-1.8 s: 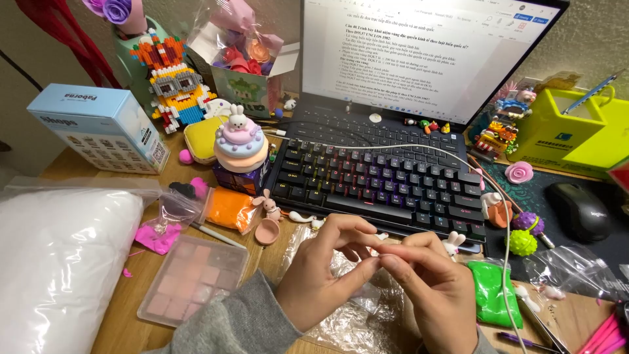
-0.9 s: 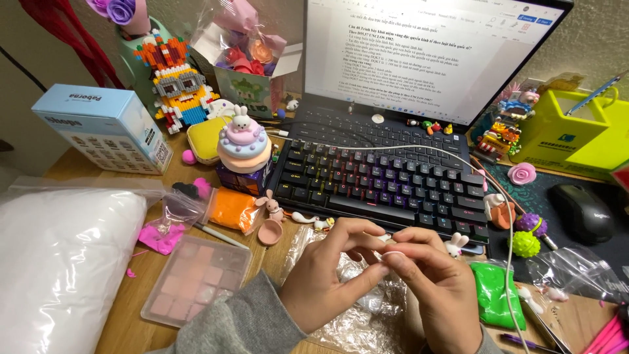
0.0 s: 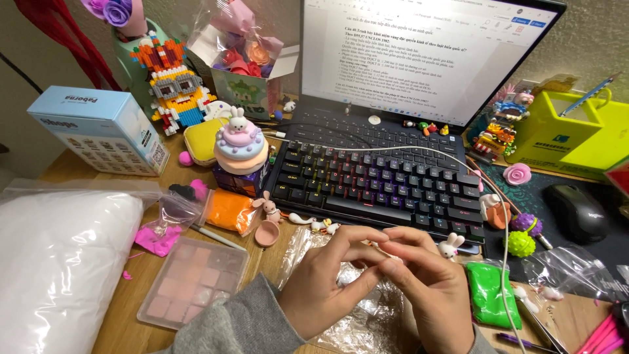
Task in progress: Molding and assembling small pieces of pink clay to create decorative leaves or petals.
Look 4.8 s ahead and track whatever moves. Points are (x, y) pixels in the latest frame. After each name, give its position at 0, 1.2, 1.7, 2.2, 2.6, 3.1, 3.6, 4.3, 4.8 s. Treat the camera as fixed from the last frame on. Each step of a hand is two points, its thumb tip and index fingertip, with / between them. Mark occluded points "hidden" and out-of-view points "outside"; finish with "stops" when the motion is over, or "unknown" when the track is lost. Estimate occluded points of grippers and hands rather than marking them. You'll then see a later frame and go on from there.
flat pale pink clay petal: (392, 260) (387, 260) (380, 257) (381, 255) (380, 257) (383, 256) (391, 256) (386, 258) (388, 266)
left hand: (382, 273)/(383, 239) (387, 270)/(382, 237) (377, 264)/(376, 231) (381, 262)/(372, 232) (380, 265)/(372, 242) (369, 260)/(371, 234) (384, 267)/(393, 248) (392, 277)/(395, 262) (382, 277)/(386, 270)

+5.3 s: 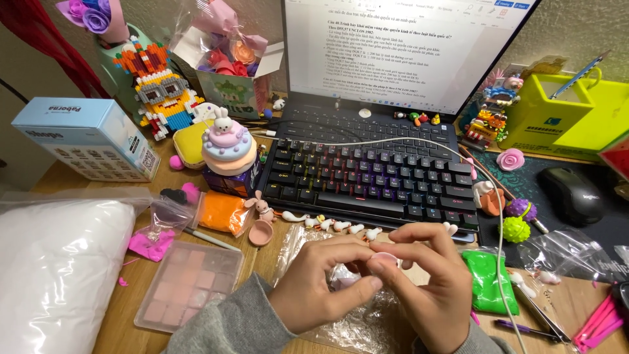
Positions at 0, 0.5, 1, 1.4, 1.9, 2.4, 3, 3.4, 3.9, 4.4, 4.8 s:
left hand: (381, 279)/(393, 268) (384, 277)/(395, 262) (377, 260)/(382, 262) (380, 262)/(384, 263) (376, 259)/(385, 252) (377, 268)/(374, 265) (380, 270)/(388, 258) (385, 284)/(399, 264) (380, 279)/(393, 264) (386, 275)/(389, 266) (375, 257)/(383, 257)

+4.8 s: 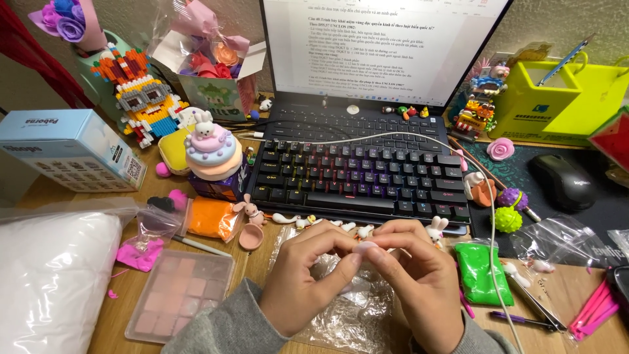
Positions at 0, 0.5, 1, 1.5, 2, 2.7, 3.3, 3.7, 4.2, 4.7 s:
left hand: (360, 254)/(369, 254) (364, 260)/(375, 252) (367, 268)/(375, 261) (364, 262)/(367, 256) (365, 265)/(373, 257) (361, 257)/(363, 260) (365, 270)/(373, 256) (361, 269)/(361, 270) (360, 257)/(372, 246) (366, 268)/(369, 261)
right hand: (371, 252)/(369, 246) (368, 257)/(360, 236) (366, 261)/(357, 248) (369, 254)/(367, 247) (370, 258)/(364, 247) (370, 253)/(369, 249) (369, 258)/(363, 253) (363, 260)/(359, 250) (371, 251)/(366, 249) (369, 256)/(364, 248)

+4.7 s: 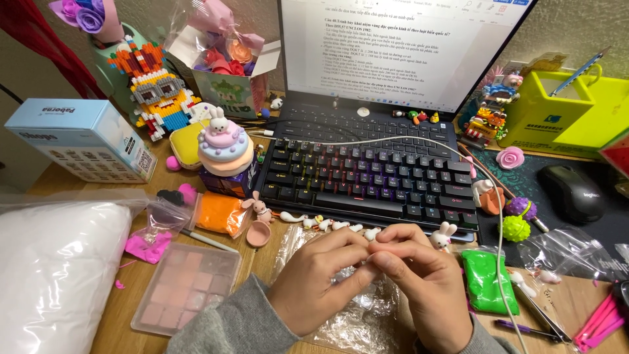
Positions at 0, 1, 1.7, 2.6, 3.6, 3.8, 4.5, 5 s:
flat pale pink clay petal: (378, 254) (372, 247) (384, 247) (406, 232) (407, 234) (390, 251) (382, 258) (381, 256)
pale pink clay rosebud: (346, 282) (346, 282) hidden (356, 280) (355, 225) (354, 223) (369, 239) (368, 237)
left hand: (377, 270)/(379, 263) (361, 248)/(372, 255) (364, 262)/(377, 249) (360, 285)/(375, 281) (339, 227)/(355, 212) (341, 226)/(354, 209) (356, 250)/(364, 221) (352, 249)/(355, 218)
right hand: (377, 259)/(373, 251) (410, 234)/(374, 234) (381, 252)/(381, 247) (406, 237)/(394, 241) (414, 236)/(395, 244) (385, 256)/(380, 257) (381, 261)/(371, 265) (382, 258)/(371, 264)

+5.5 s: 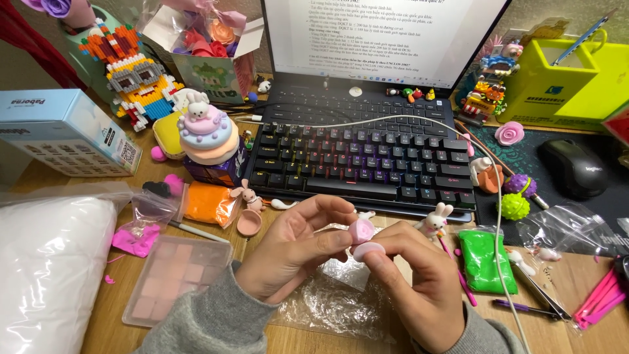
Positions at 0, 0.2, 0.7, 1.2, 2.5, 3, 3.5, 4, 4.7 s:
flat pale pink clay petal: (369, 251) (371, 249) (371, 246) (376, 230) (381, 234) (375, 240) stops
pale pink clay rosebud: (362, 230) (363, 228) (359, 223) (347, 209) (342, 205) (361, 222) (364, 224) stops
left hand: (351, 237)/(351, 212) (350, 237)/(348, 211) (349, 236)/(350, 208) (332, 214)/(342, 197) (333, 216)/(331, 186) (356, 239)/(348, 204) (360, 245)/(350, 207) (362, 250)/(350, 207) (356, 239)/(350, 205)
right hand: (370, 254)/(355, 257) (372, 253)/(360, 255) (376, 249)/(358, 252) (380, 234)/(368, 232) (375, 240)/(380, 231) (372, 249)/(378, 239) (369, 247)/(376, 240) (371, 245)/(379, 240) (365, 247)/(389, 233)

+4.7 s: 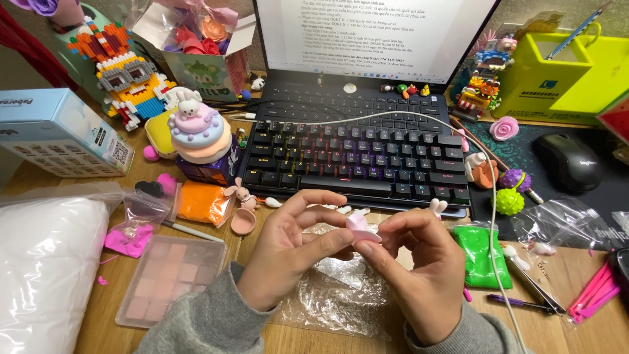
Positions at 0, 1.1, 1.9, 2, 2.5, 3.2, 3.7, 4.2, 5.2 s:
flat pale pink clay petal: (366, 237) (357, 253) (351, 254) (349, 245) (350, 242) (350, 241) (348, 240) (346, 252) hidden
pale pink clay rosebud: (358, 224) (367, 246) (360, 245) (355, 235) (354, 231) (356, 231) (355, 230) (357, 243) (354, 262)
left hand: (350, 236)/(345, 202) (348, 234)/(357, 234) (345, 230)/(347, 226) (339, 225)/(341, 217) (338, 221)/(343, 212) (342, 224)/(342, 216) (339, 221)/(338, 215) (344, 227)/(348, 223) (365, 250)/(359, 237)
right hand: (360, 244)/(383, 230) (357, 251)/(369, 242) (351, 249)/(359, 230) (346, 252)/(363, 221) (350, 262)/(368, 244) (354, 251)/(365, 239) (354, 255)/(366, 240) (348, 253)/(367, 218) (409, 246)/(409, 210)

